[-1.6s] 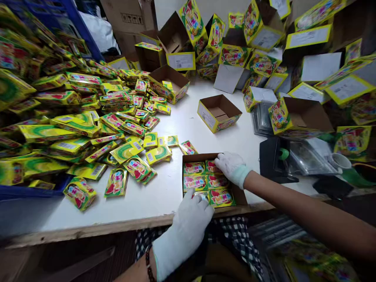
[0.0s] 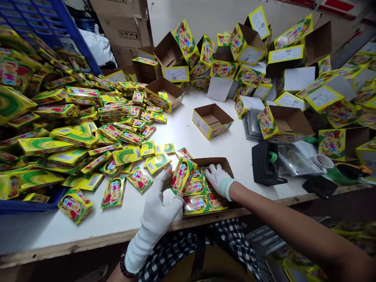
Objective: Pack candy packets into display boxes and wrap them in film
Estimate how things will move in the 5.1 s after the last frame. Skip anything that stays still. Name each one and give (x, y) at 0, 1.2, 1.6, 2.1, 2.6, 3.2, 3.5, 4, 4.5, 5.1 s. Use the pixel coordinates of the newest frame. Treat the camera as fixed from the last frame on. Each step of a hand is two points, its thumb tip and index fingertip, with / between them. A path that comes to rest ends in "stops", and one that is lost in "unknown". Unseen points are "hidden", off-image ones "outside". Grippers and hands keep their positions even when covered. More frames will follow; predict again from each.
yellow-green candy packet stack: (182, 175) (197, 178) (206, 197) (193, 168) (159, 174) (149, 194) (157, 196) (131, 204) (128, 197) (134, 200)
yellow-green candy packet: (140, 180) (140, 180) (140, 180) (140, 180) (135, 191) (103, 196) (101, 197) (111, 204) hidden hidden
left hand: (180, 193)/(169, 170) (188, 196)/(193, 171) (174, 180)/(173, 162) (155, 164)/(155, 160) (147, 188)/(139, 177) (117, 199)/(109, 192) (108, 202)/(102, 192) (114, 189)/(122, 183) (110, 189)/(126, 185) (138, 209)/(134, 183)
right hand: (214, 177)/(207, 171) (212, 166)/(204, 162) (213, 193)/(208, 188) (198, 173)/(195, 171) (157, 171)/(155, 161) (148, 189)/(127, 195) (160, 188)/(136, 187) (146, 208)/(124, 191) (139, 207)/(134, 209) (145, 197)/(127, 187)

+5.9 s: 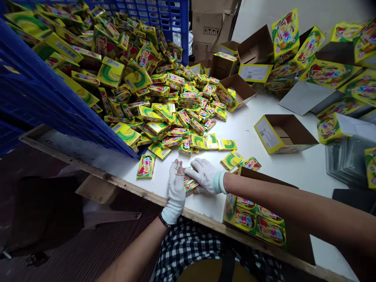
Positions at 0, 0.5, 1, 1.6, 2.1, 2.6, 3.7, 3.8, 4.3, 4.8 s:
yellow-green candy packet stack: (190, 183) (232, 182) (249, 214) stops
yellow-green candy packet stack: (231, 161) (231, 161) (231, 161) (232, 157) (231, 151) (231, 152) (222, 155) (222, 157) (224, 156) (225, 156)
left hand: (179, 171)/(177, 161) (173, 167)/(182, 159) (243, 207)/(234, 185) (232, 164)/(234, 154) (229, 143)/(234, 142) (226, 146)/(230, 141) (232, 155)/(225, 141) (230, 162)/(221, 142) (225, 163)/(227, 140) (224, 162)/(226, 142)
right hand: (193, 193)/(183, 170) (232, 187)/(220, 161) (242, 200)/(245, 213) (240, 199)/(237, 205) (244, 148)/(242, 134) (241, 147)/(235, 138) (230, 146)/(225, 143) (228, 150)/(223, 147) (235, 151)/(229, 152) (239, 154)/(232, 152)

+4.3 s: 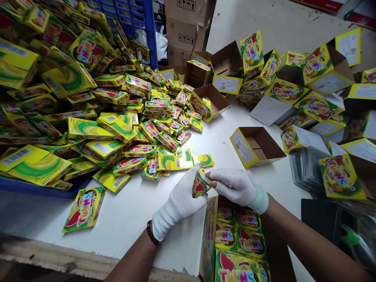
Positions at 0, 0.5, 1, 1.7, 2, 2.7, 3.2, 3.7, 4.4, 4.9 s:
yellow-green candy packet: (232, 186) (232, 186) (232, 186) (232, 186) (232, 186) (232, 186) (232, 186) (232, 186) (229, 183) (220, 162)
yellow-green candy packet stack: (201, 183) (203, 183) (204, 185) (206, 184) (203, 184) (202, 184) (202, 183) (200, 181) (203, 177) (210, 177)
left hand: (203, 195)/(205, 164) (202, 192)/(203, 166) (203, 193)/(204, 168) (202, 191)/(204, 169) (204, 191)/(202, 168) (202, 187)/(200, 164) (204, 187)/(199, 163) (201, 185)/(195, 162) (195, 174)/(193, 163) unknown
right hand: (213, 184)/(206, 184) (218, 186)/(210, 185) (218, 189)/(208, 187) (214, 181)/(216, 185) (210, 184)/(207, 185) (202, 181)/(198, 182) (205, 172)/(206, 184) (206, 187)/(196, 176) (231, 190)/(229, 179) (218, 168)/(219, 167)

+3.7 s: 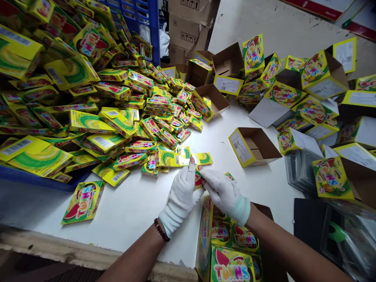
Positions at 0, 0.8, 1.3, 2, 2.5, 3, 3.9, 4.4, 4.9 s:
yellow-green candy packet: (230, 177) (227, 181) (219, 160) (218, 172) hidden hidden hidden hidden hidden
yellow-green candy packet stack: (199, 177) (204, 173) (211, 173) (221, 174) (233, 156) (221, 166) (225, 160) (233, 160) (240, 234)
yellow-green candy packet: (203, 158) (203, 158) (203, 158) (204, 158) (210, 150) hidden hidden hidden hidden
left hand: (200, 182)/(194, 158) (194, 171)/(192, 160) unknown
right hand: (205, 183)/(195, 173) (228, 188)/(226, 177) (217, 166)/(217, 165) (221, 181)/(216, 172) (230, 160)/(221, 157) (221, 172)/(219, 162) (224, 186)/(228, 152) (225, 170)/(226, 154) (231, 224)/(222, 218)

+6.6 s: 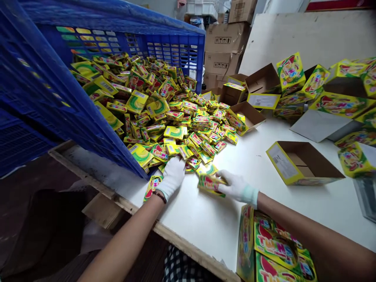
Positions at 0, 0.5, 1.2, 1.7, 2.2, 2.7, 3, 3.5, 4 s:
yellow-green candy packet: (153, 187) (153, 187) (158, 187) (193, 210) hidden hidden hidden hidden hidden
yellow-green candy packet stack: (211, 185) (202, 202) (196, 232) (200, 221) (196, 198) (197, 195) (268, 191) (294, 223) (282, 218)
yellow-green candy packet: (178, 159) (194, 184) hidden hidden hidden hidden hidden hidden hidden
left hand: (183, 166)/(185, 161) (196, 188)/(195, 170) (162, 198)/(152, 183) (185, 195)/(187, 188) unknown
right hand: (217, 187)/(216, 180) (209, 208)/(205, 196) (206, 233)/(188, 218) (202, 234)/(191, 196) (201, 220)/(192, 188) (205, 216)/(193, 184) (281, 205)/(257, 176) (298, 226)/(274, 204) (275, 217)/(269, 215)

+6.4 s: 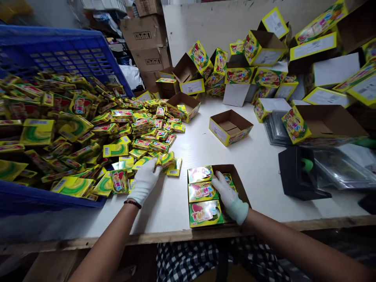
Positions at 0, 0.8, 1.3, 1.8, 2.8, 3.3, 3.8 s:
yellow-green candy packet: (166, 159) (239, 200) (236, 213) stops
yellow-green candy packet: hidden (179, 166) (179, 163) (197, 174) (228, 192) (232, 192) (232, 192)
yellow-green candy packet: (174, 168) (174, 168) (174, 168) (174, 168) (177, 161) (210, 161) hidden
left hand: (160, 165)/(159, 162) (213, 225)/(217, 201) (184, 178)/(187, 171) unknown

